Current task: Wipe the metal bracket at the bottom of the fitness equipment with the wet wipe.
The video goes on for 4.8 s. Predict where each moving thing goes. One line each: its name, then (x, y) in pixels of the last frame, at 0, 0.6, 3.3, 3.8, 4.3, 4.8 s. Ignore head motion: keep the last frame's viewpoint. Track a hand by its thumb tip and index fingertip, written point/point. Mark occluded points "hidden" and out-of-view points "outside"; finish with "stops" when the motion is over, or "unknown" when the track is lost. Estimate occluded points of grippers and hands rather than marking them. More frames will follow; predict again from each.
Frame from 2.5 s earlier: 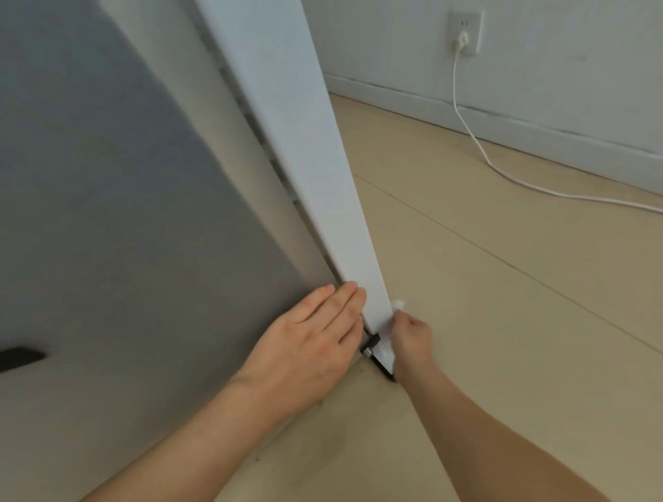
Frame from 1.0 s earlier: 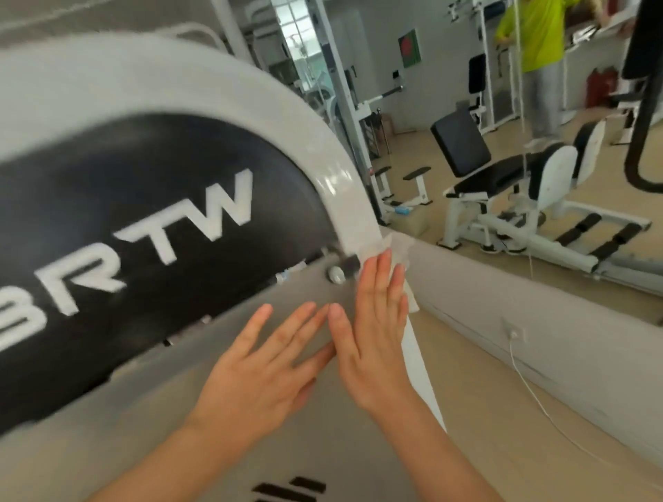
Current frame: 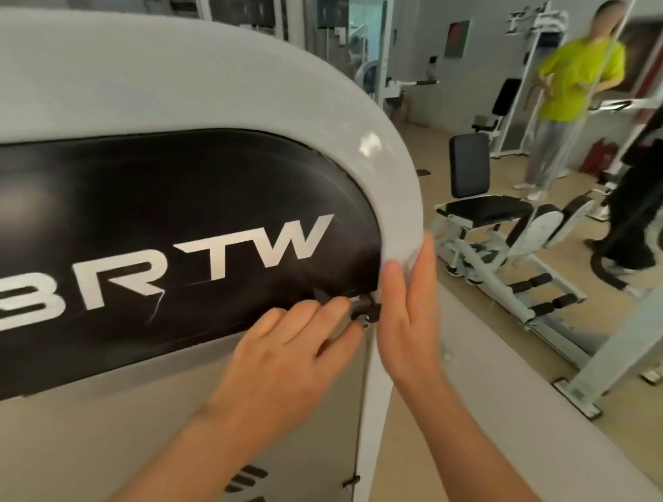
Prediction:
white wet wipe: (412, 264) (409, 307) hidden hidden hidden hidden
left hand: (328, 329)/(352, 315) (418, 330)/(396, 317) unknown
right hand: (388, 262)/(405, 225) (385, 371)/(399, 311) unknown

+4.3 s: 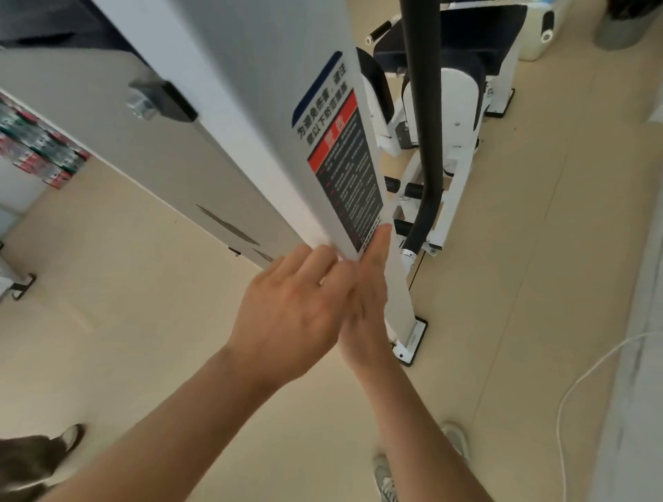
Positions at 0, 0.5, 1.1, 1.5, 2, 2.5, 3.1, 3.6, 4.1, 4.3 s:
white wet wipe: hidden hidden hidden hidden (411, 297) (407, 329) (403, 347) (412, 343) (424, 335) (439, 337)
left hand: (334, 281)/(342, 282) (354, 316)/(364, 301) (375, 326)/(377, 317) (382, 333)/(388, 327) (404, 336)/(404, 327) (401, 336)/(401, 318) (403, 339)/(405, 320) (403, 340)/(402, 320) (413, 345)/(416, 326) (420, 343)/(422, 333)
right hand: (330, 259)/(376, 217) (347, 288)/(400, 251) (376, 316)/(407, 284) (376, 323)/(409, 293) (382, 322)/(403, 295) (386, 336)/(420, 316) (389, 350)/(405, 331) (405, 348)/(420, 322) (410, 337)/(408, 339) (417, 341)/(418, 333)

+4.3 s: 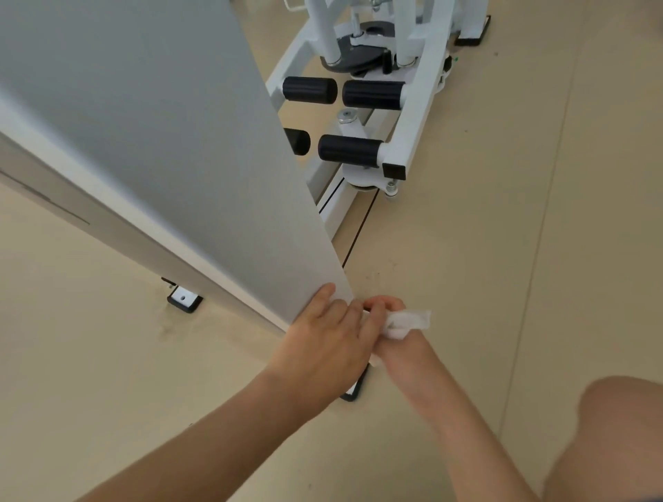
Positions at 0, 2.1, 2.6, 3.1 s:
white wet wipe: (404, 323) (363, 285) (349, 267) (332, 245)
left hand: (353, 335)/(363, 314) (335, 334)/(363, 274) (348, 296)/(340, 278) (335, 267)/(321, 249)
right hand: (350, 334)/(353, 316) (346, 293)/(328, 299) unknown

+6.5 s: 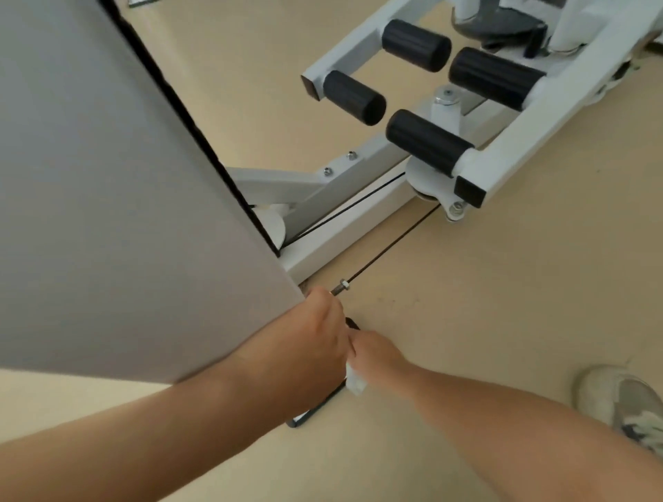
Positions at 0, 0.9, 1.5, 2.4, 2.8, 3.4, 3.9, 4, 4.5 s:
white wet wipe: (354, 381) (332, 346) (317, 323) (322, 259) (317, 272) (266, 268) (316, 215) (322, 222) (331, 213)
left hand: (315, 347)/(303, 327) (329, 329)/(302, 337) (333, 329)/(318, 328) (307, 267)/(301, 252) (313, 282)/(310, 278) (285, 284)/(277, 279) (347, 241)/(349, 231) (337, 245)/(344, 231) (337, 244)/(337, 236)
right hand: (341, 338)/(344, 342) (316, 329)/(299, 313) (326, 304)/(293, 300) (325, 251)/(319, 246) (319, 277)/(304, 278) (343, 235)/(326, 232) (350, 226)/(335, 219) (350, 233)/(329, 221) (355, 237)/(342, 208)

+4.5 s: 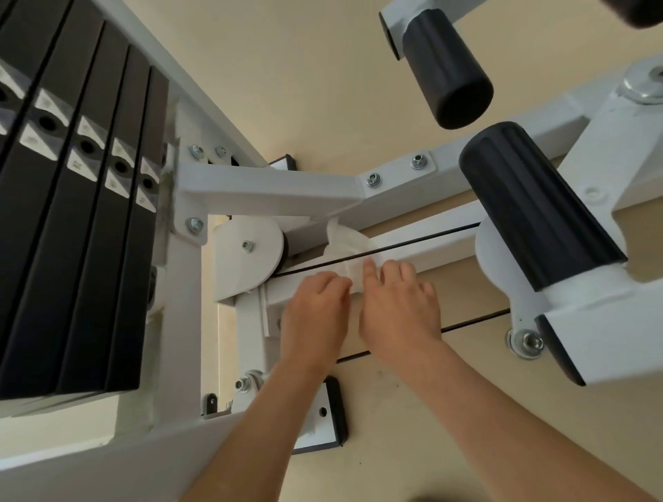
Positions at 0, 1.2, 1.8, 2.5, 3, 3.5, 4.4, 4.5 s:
white wet wipe: (349, 252) (374, 242) (404, 285) (620, 346) (507, 297) (605, 259) outside outside
left hand: (342, 296)/(347, 285) (346, 292)/(358, 292) (384, 264)/(409, 264) (587, 319)/(590, 276) (520, 392)/(564, 349) (574, 385)/outside (631, 292)/(650, 236) (636, 288)/outside
right hand: (368, 299)/(370, 247) (374, 275)/(371, 255) (415, 300)/(417, 294) outside (594, 283)/(536, 255) (585, 372)/(549, 265) outside (595, 356)/(648, 244)

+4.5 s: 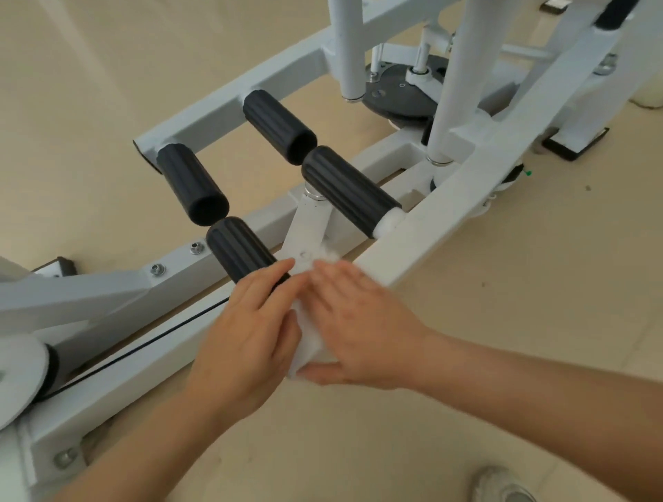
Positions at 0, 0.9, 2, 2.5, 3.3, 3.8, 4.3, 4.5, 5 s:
white wet wipe: (319, 271) (459, 160) (434, 202) (370, 292) (416, 256) (466, 195) (502, 120) (534, 105) (528, 137)
left hand: (292, 311)/(304, 274) (356, 340)/(338, 308) (445, 246)/(433, 220) (358, 338)/(347, 303) (398, 295)/(422, 273) (448, 237)/(454, 236) (472, 211)/(486, 200) (485, 184)/(495, 167) (518, 162)/(501, 153)
right hand: (302, 359)/(316, 281) (455, 198)/(460, 170) (431, 246)/(444, 199) (382, 321)/(368, 301) (413, 273)/(411, 280) (454, 242)/(455, 208) (487, 159)/(476, 129) (493, 141)/(478, 122) (522, 146)/(516, 149)

